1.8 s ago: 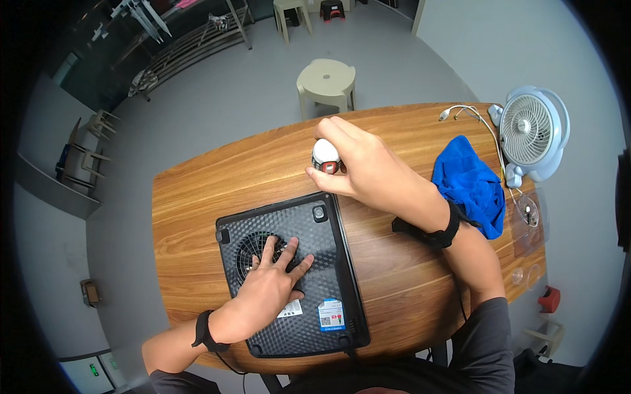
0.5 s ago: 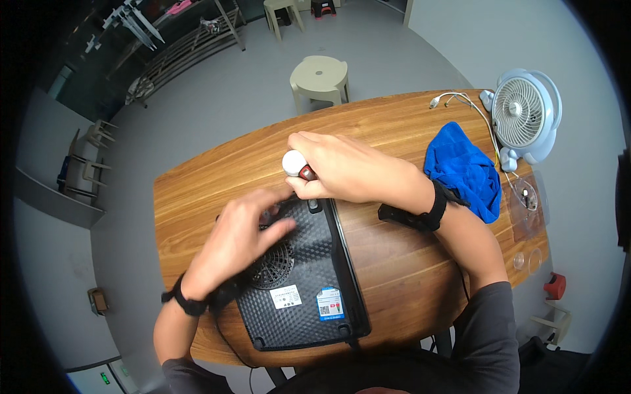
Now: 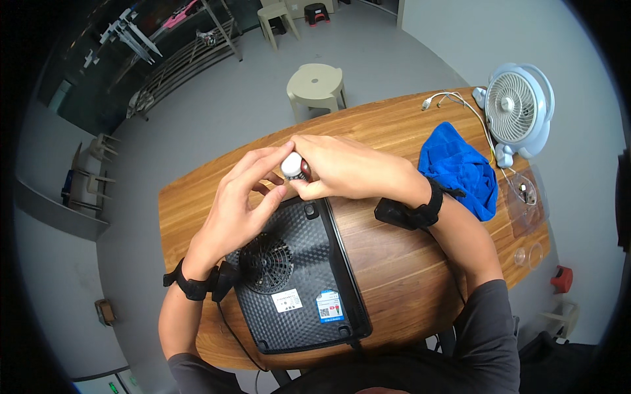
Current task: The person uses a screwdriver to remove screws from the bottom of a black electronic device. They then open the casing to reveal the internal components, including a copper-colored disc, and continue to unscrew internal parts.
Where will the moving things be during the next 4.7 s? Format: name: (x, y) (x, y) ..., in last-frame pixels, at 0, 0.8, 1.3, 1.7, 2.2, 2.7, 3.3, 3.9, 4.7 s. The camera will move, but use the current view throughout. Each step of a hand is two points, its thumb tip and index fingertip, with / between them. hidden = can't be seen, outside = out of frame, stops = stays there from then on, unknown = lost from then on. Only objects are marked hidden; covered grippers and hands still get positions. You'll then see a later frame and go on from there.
red, white and black screwdriver: (297, 170) (286, 176) (285, 175) (295, 182) (298, 178) (295, 172) (287, 177) stops
left hand: (282, 192)/(292, 143) (285, 183)/(263, 169) (282, 179)/(268, 167) (290, 190)/(277, 173) (286, 189)/(277, 163) (290, 181)/(280, 156) (297, 180)/(283, 159) (303, 187)/(288, 156) (292, 190)/(284, 160)
right hand: (295, 187)/(301, 162) (293, 191)/(284, 167) (291, 189)/(288, 169) (293, 194)/(288, 168) (292, 194)/(284, 166) (292, 186)/(285, 158) (293, 195)/(284, 168) (300, 192)/(293, 170) (298, 192)/(287, 170)

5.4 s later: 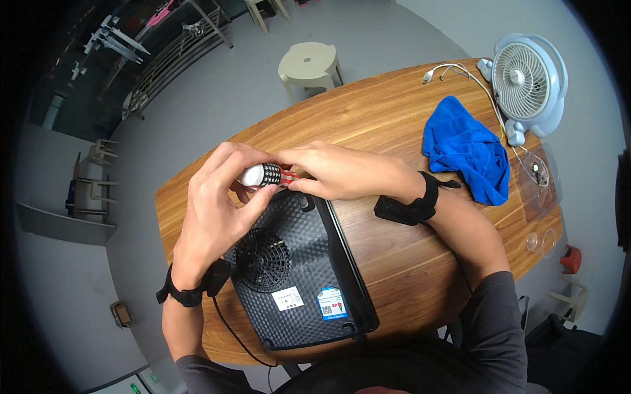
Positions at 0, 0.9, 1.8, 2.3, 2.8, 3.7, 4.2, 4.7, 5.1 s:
red, white and black screwdriver: (273, 175) (278, 181) (281, 179) (278, 179) (281, 184) (264, 183) (237, 212) (156, 307) (175, 345)
small metal screw: hidden hidden hidden hidden hidden hidden (295, 193) (240, 270) (236, 306)
left hand: (272, 187)/(267, 160) (282, 191)/(266, 170) (278, 190)/(271, 165) (281, 192)/(266, 167) (284, 198)/(277, 175) (272, 186)/(248, 169) (235, 211)/(216, 196) (127, 302)/(137, 298) (163, 336)/(155, 335)
right hand: (290, 182)/(278, 171) (305, 169)/(307, 170) (314, 174)/(310, 170) (318, 174)/(312, 171) (317, 173)/(308, 172) (304, 171)/(308, 174) (302, 200)/(301, 192) (246, 264)/(248, 260) (244, 305)/(241, 300)

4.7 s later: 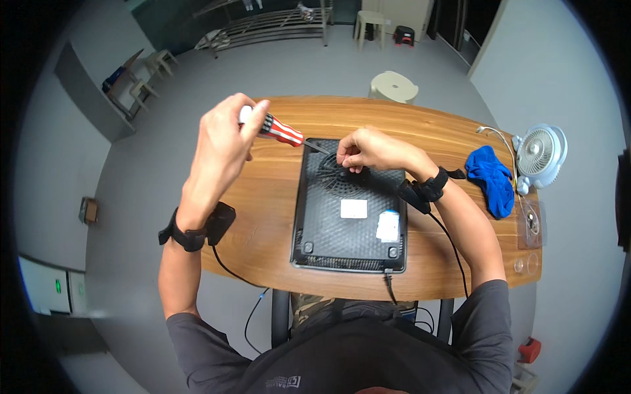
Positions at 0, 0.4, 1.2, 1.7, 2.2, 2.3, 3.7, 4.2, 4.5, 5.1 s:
red, white and black screwdriver: (279, 130) (217, 200) (216, 214) (271, 164) (320, 104) (318, 100) (313, 111) (312, 111) (314, 111) (308, 112)
small metal screw: (341, 164) (273, 219) (263, 228) hidden hidden hidden hidden hidden hidden hidden
left hand: (266, 103)/(257, 116) (219, 179)/(202, 178) (217, 198)/(200, 193) (282, 155)/(260, 144) (318, 104)/(316, 82) (316, 102)/(320, 76) (308, 112)/(309, 94) stops
right hand: (346, 163)/(346, 163) (279, 224)/(279, 217) (265, 221)/(268, 214) (269, 189)/(271, 166) (316, 112)/(320, 94) (312, 110)/(317, 92) (311, 123)/(314, 107) (309, 123)/(314, 106) stops

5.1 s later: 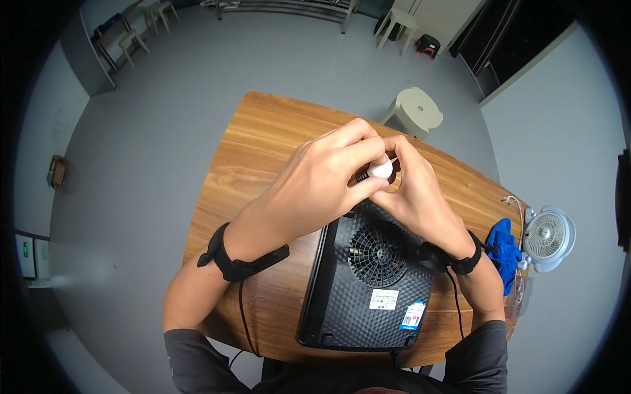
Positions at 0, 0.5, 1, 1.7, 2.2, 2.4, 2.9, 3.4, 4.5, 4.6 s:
left hand: (376, 179)/(385, 160) (377, 182)/(393, 157) (377, 183)/(385, 159) (383, 188)/(380, 158) (385, 190)/(385, 158) (384, 199)/(380, 169) (381, 192)/(386, 166) (378, 196)/(386, 170) (332, 171)/(340, 169) (333, 173)/(340, 170)
right hand: (366, 188)/(375, 152) (369, 190)/(373, 138) (368, 189)/(372, 135) (362, 189)/(374, 141) (365, 190)/(373, 144) (374, 196)/(375, 148) (378, 195)/(378, 147) (374, 200)/(380, 147) (362, 195)/(368, 161) (362, 196)/(368, 162)

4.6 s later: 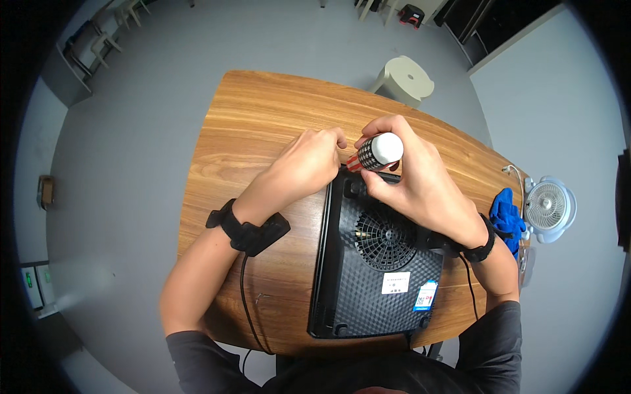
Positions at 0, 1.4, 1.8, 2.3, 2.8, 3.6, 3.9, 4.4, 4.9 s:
left hand: (331, 149)/(338, 145) (333, 139)/(337, 147) (329, 143)/(334, 151) (352, 165)/(351, 162) (362, 170)/(357, 148) (367, 171)/(359, 145) (359, 177)/(358, 149) (357, 172)/(358, 150) (365, 167)/(362, 137)
right hand: (368, 173)/(372, 135) (377, 176)/(382, 146) (376, 175)/(380, 143) (370, 169)/(390, 143) (371, 171)/(384, 135) (373, 157)/(382, 127) (377, 162)/(379, 128) (377, 160)/(378, 128) (379, 168)/(375, 131)

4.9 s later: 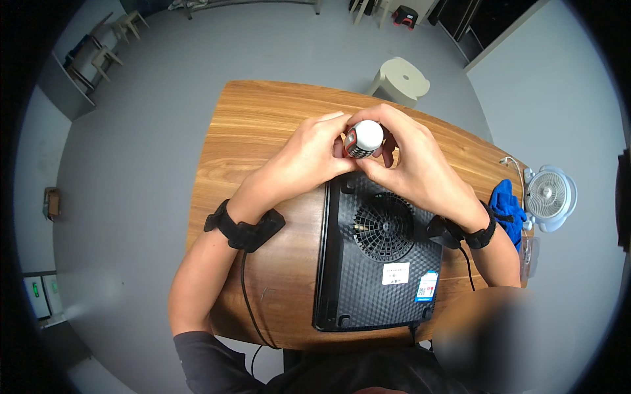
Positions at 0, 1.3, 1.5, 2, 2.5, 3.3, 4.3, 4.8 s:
red, white and black screwdriver: (359, 143) (287, 228) (285, 225) (302, 242) stops
left hand: (357, 163)/(353, 135) (289, 201)/(268, 205) (284, 201)/(256, 204) (317, 213)/(290, 194) (343, 164)/(307, 162) (337, 162)/(314, 164) (337, 162)/(325, 147) (335, 171)/(324, 153)
right hand: (368, 161)/(362, 128) (432, 268)/(443, 242) (425, 276)/(437, 248) (434, 247)/(444, 222) (418, 176)/(428, 179) (418, 169)/(423, 171) (419, 173)/(420, 172) (418, 171)/(425, 175)

